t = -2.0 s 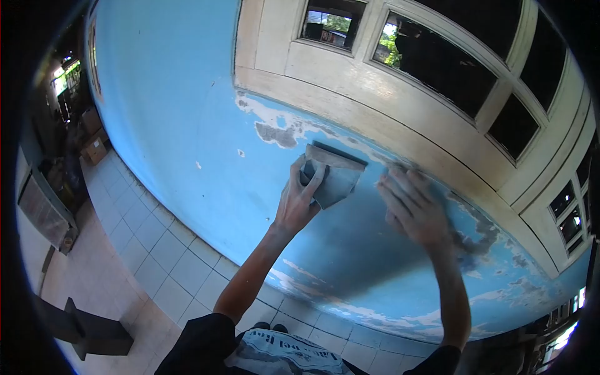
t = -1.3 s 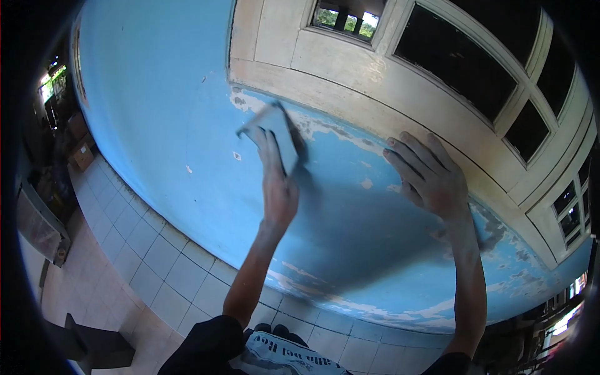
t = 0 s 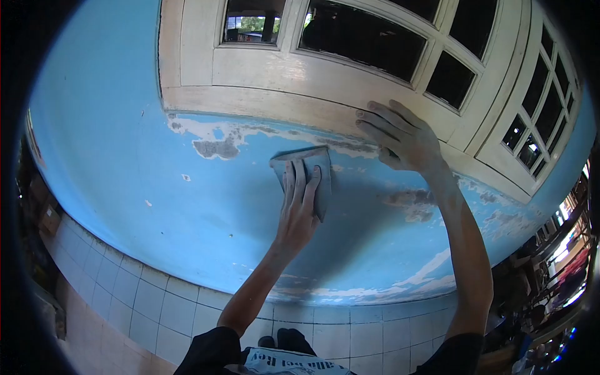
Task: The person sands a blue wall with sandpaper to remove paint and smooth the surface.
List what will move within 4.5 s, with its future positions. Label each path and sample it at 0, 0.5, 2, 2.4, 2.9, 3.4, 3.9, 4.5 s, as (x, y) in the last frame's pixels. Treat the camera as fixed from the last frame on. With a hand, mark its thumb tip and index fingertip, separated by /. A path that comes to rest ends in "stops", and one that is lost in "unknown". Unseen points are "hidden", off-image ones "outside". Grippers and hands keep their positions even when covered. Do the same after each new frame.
folded gray sandpaper: (304, 176) (297, 159) (233, 149) (232, 158) (247, 158) (288, 178) (284, 166) (290, 168)
left hand: (315, 203)/(318, 167) (321, 193)/(320, 151) (254, 176)/(247, 138) (245, 188)/(242, 145) (271, 188)/(270, 150) (291, 196)/(301, 164) (289, 186)/(293, 152) (300, 195)/(306, 158)
right hand: (385, 141)/(362, 124) (382, 147)/(363, 120) (390, 139)/(371, 115) (395, 136)/(375, 116) (397, 135)/(377, 116) (397, 136)/(377, 116) (397, 137)/(377, 116) (392, 138)/(377, 116)

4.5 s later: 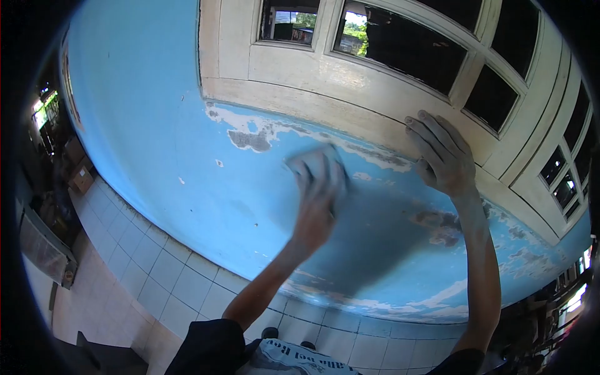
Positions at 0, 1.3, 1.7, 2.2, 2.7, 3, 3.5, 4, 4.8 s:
folded gray sandpaper: (319, 170) (340, 194) (348, 186) (350, 186) (326, 165) (333, 174) (312, 164) (350, 186) (276, 153)
left hand: (325, 198)/(336, 162) (344, 214)/(353, 179) (352, 205)/(361, 169) (359, 214)/(368, 173) (341, 190)/(342, 148) (341, 204)/(356, 162) (328, 182)/(328, 145) (358, 209)/(368, 181) (299, 176)/(297, 141)
right hand: (425, 153)/(411, 129) (400, 162)/(388, 145) (399, 169)/(388, 152) (401, 165)/(392, 151) (401, 164)/(390, 150) stops

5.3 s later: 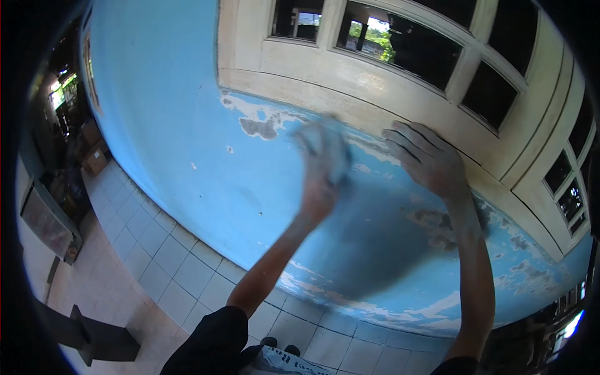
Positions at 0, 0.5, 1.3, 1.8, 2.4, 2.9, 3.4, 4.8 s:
folded gray sandpaper: (322, 148) (358, 180) (289, 125) (320, 163) (316, 157) (333, 167) (279, 120) (324, 148)
left hand: (350, 183)/(352, 147) (344, 191)/(352, 163) (315, 165)/(310, 129) (312, 185)/(326, 158) (314, 181)/(319, 148) (323, 192)/(335, 156) (297, 157)/(296, 124) (336, 175)/(328, 137)
right hand: (400, 157)/(390, 138) (401, 151)/(396, 131) (407, 147)/(403, 137) (408, 149)/(405, 139) (410, 148)/(407, 139) (410, 152)/(407, 141) (404, 156)/(405, 143) (421, 185)/(411, 162)

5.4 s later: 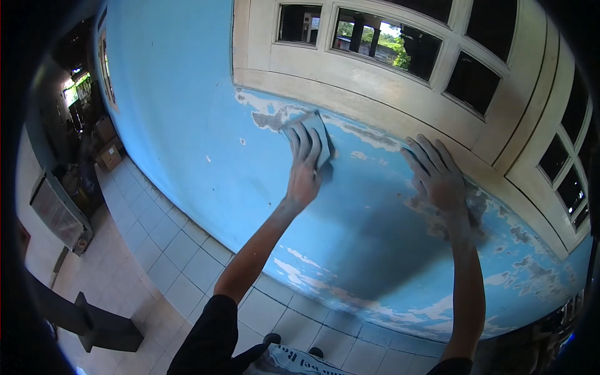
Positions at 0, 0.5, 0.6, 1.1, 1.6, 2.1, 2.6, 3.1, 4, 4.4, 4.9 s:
folded gray sandpaper: (308, 137) (308, 116) (316, 123) (347, 132) (364, 181) (374, 164) (378, 151) (386, 196) (390, 190) (384, 185) (390, 172)
left hand: (308, 159)/(310, 125) (320, 151)/(322, 115) (326, 153)/(327, 119) (367, 166)/(366, 132) (378, 203)/(381, 173) (389, 195)/(394, 165) (398, 194)/(401, 162) (397, 218)/(404, 193) (392, 201)/(399, 178) (389, 204)/(397, 178) (401, 197)/(410, 170)
right hand: (415, 178)/(403, 149) (417, 176)/(405, 149) (417, 176)/(406, 150) (419, 174)/(407, 152) (415, 180)/(407, 150) (417, 179)/(410, 150) (427, 169)/(424, 143) (425, 170)/(425, 144) (421, 172)/(425, 145) (425, 170)/(425, 145) (454, 184)/(454, 158)

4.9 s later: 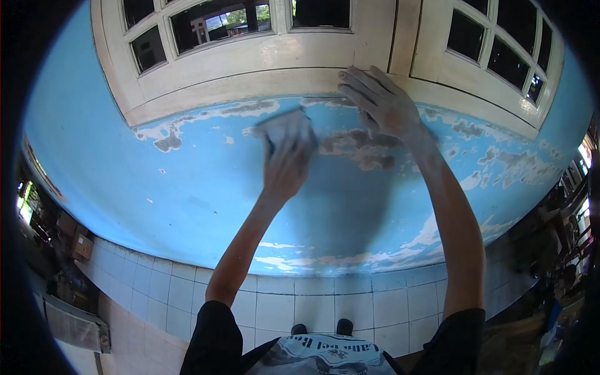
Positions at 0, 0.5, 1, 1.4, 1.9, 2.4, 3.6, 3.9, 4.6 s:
folded gray sandpaper: (285, 131) (321, 132) (329, 149) (316, 131) (253, 124) (306, 183) (270, 135) (302, 132) (346, 143)
left hand: (309, 148)/(303, 119) (330, 141)/(317, 112) (341, 164)/(339, 139) (333, 148)/(330, 121) (294, 134)/(280, 108) (319, 203)/(331, 185) (198, 134)/(182, 112) stops
right hand: (359, 110)/(340, 85) (369, 101)/(357, 77) (366, 105)/(358, 78) (366, 104)/(360, 79) (368, 107)/(359, 85) (334, 186)/(310, 173) (272, 152)/(259, 128) (286, 149)/(282, 121) (325, 164)/(327, 142)

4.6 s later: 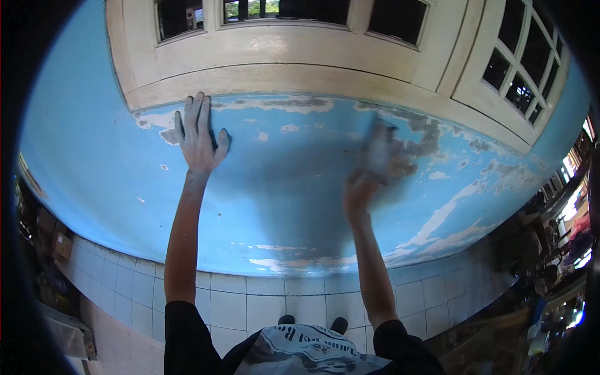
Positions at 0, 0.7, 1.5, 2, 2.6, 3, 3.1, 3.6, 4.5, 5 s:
folded gray sandpaper: (380, 150) (391, 154) (426, 162) (388, 152) (382, 160) (419, 159) (422, 156) (410, 173) (407, 153) (376, 171)
left hand: (223, 127)/(205, 97) (222, 126)/(204, 98) (223, 126)/(205, 97) (261, 122)/(258, 91) (268, 118)/(264, 87) unknown
right hand: (356, 169)/(361, 147) (378, 171)/(380, 139) (405, 155)/(413, 143) (384, 160)/(389, 139) (388, 163)/(391, 144) (402, 164)/(410, 148) (406, 163)/(415, 147) (401, 170)/(411, 150) (393, 156)/(402, 135) (367, 173)/(376, 151)

